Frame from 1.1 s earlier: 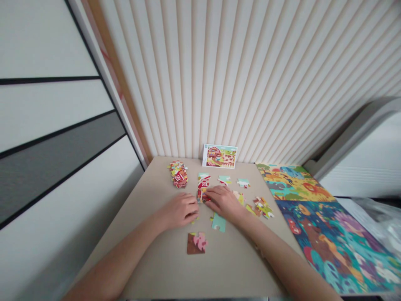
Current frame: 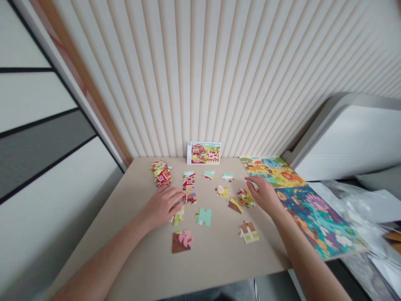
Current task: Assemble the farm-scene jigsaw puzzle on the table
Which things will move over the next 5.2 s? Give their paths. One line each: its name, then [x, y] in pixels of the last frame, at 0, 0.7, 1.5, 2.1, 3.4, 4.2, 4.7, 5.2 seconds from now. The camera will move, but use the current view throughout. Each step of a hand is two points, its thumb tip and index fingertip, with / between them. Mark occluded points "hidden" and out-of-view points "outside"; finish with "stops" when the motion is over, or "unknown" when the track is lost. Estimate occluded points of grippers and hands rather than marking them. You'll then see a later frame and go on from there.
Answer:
yellow-green patterned puzzle piece: [244, 196] [244, 196] [245, 196] [245, 195] [239, 181] stops
left hand: [182, 203]/[187, 196] [185, 203]/[191, 196] [211, 181]/[213, 177] [196, 188]/[204, 184] [188, 200]/[196, 196] [188, 200]/[196, 196] [179, 195]/[181, 194] [164, 220]/[168, 206]
right hand: [248, 183]/[243, 181] [254, 211]/[246, 205] [236, 190]/[233, 186] [249, 202]/[248, 195] [245, 179]/[245, 182] [245, 182]/[245, 180] [237, 213]/[235, 203] [236, 210]/[228, 201]

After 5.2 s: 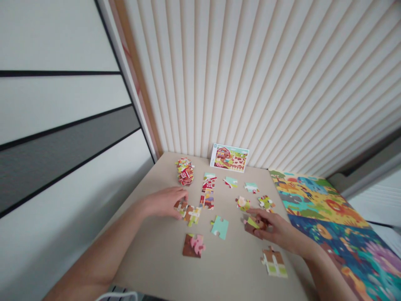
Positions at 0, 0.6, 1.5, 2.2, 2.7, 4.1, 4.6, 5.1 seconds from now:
brown and green puzzle piece: [253, 225] [267, 209] [266, 212] [267, 213] [270, 217] stops
fence puzzle piece with brown and green: [192, 215] [192, 215] [186, 211] [209, 201] [241, 267] [237, 270] [238, 273] [240, 283]
fence puzzle piece with teal back: [181, 208] [184, 210] [180, 233] [172, 233] [172, 233] [214, 246] [219, 240] [233, 266]
left hand: [180, 217]/[186, 204] [183, 218]/[189, 207] [183, 217]/[191, 213] [207, 201]/[209, 191] [219, 254]/[233, 240] [208, 242]/[211, 240] [216, 255]/[216, 230] [219, 267]/[223, 242]
right hand: [257, 231]/[249, 218] [266, 209]/[266, 201] [266, 205]/[262, 201] [272, 213]/[265, 209] [251, 294]/[239, 275] [244, 292]/[236, 269] [241, 287]/[237, 260] [240, 279]/[243, 267]

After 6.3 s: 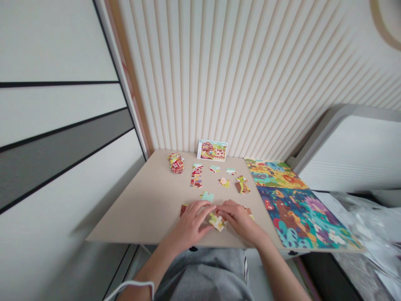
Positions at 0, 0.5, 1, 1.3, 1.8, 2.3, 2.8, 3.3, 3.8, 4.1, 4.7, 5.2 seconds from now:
fence puzzle piece with brown and green: [220, 221] [222, 222] [228, 215] [227, 211] [226, 208] [227, 208] [227, 208] [230, 205] [232, 202] [229, 208] stops
left hand: [211, 226]/[216, 208] [212, 227]/[215, 216] [212, 227]/[218, 225] [213, 227]/[217, 227] [213, 227]/[216, 228] [213, 228]/[216, 227] [212, 226]/[217, 224] [210, 221]/[216, 218] [213, 228]/[215, 226] [212, 224]/[213, 224] [202, 223]/[204, 224] [187, 228]/[194, 220]
right hand: [220, 211]/[214, 213] [226, 228]/[219, 216] [236, 220]/[225, 209] [228, 224]/[223, 217] [230, 215]/[226, 205] [234, 213]/[230, 198] [235, 216]/[231, 202] [233, 211]/[229, 199] [237, 207]/[233, 199] [233, 213]/[229, 203] [242, 215]/[239, 208] [250, 218]/[247, 210]

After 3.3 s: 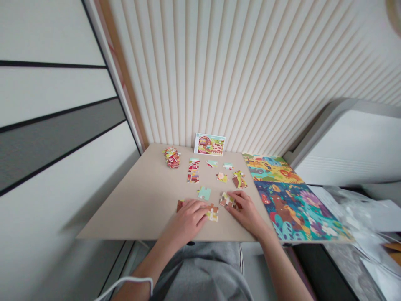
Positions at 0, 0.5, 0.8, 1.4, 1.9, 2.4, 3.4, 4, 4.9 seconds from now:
left hand: [207, 216]/[213, 213] [210, 222]/[212, 221] [209, 219]/[210, 219] [198, 218]/[201, 219] [183, 223]/[191, 215] [183, 224]/[191, 215] [181, 223]/[190, 211] [191, 168]/[196, 167] [190, 168]/[196, 164]
right hand: [230, 205]/[227, 194] [234, 201]/[231, 194] [230, 208]/[227, 198] [239, 209]/[236, 202] [247, 212]/[244, 205] [250, 211]/[247, 206] [250, 211]/[248, 207] [215, 182]/[212, 182] [195, 168]/[198, 164]

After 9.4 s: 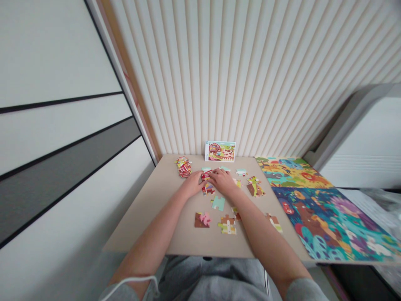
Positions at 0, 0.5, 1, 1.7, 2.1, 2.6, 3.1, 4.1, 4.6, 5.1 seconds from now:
left hand: [206, 181]/[206, 173] [206, 181]/[207, 173] [204, 179]/[206, 172] [205, 178]/[207, 174] [204, 178]/[207, 174] [202, 178]/[207, 173] [205, 186]/[205, 183] stops
right hand: [208, 179]/[209, 176] [208, 180]/[206, 175] [206, 180]/[206, 177] [207, 180]/[206, 177] [210, 179]/[206, 175] [211, 194]/[209, 183] [211, 190]/[212, 182] [210, 189]/[209, 183] [218, 190]/[219, 188] [223, 195]/[221, 190]

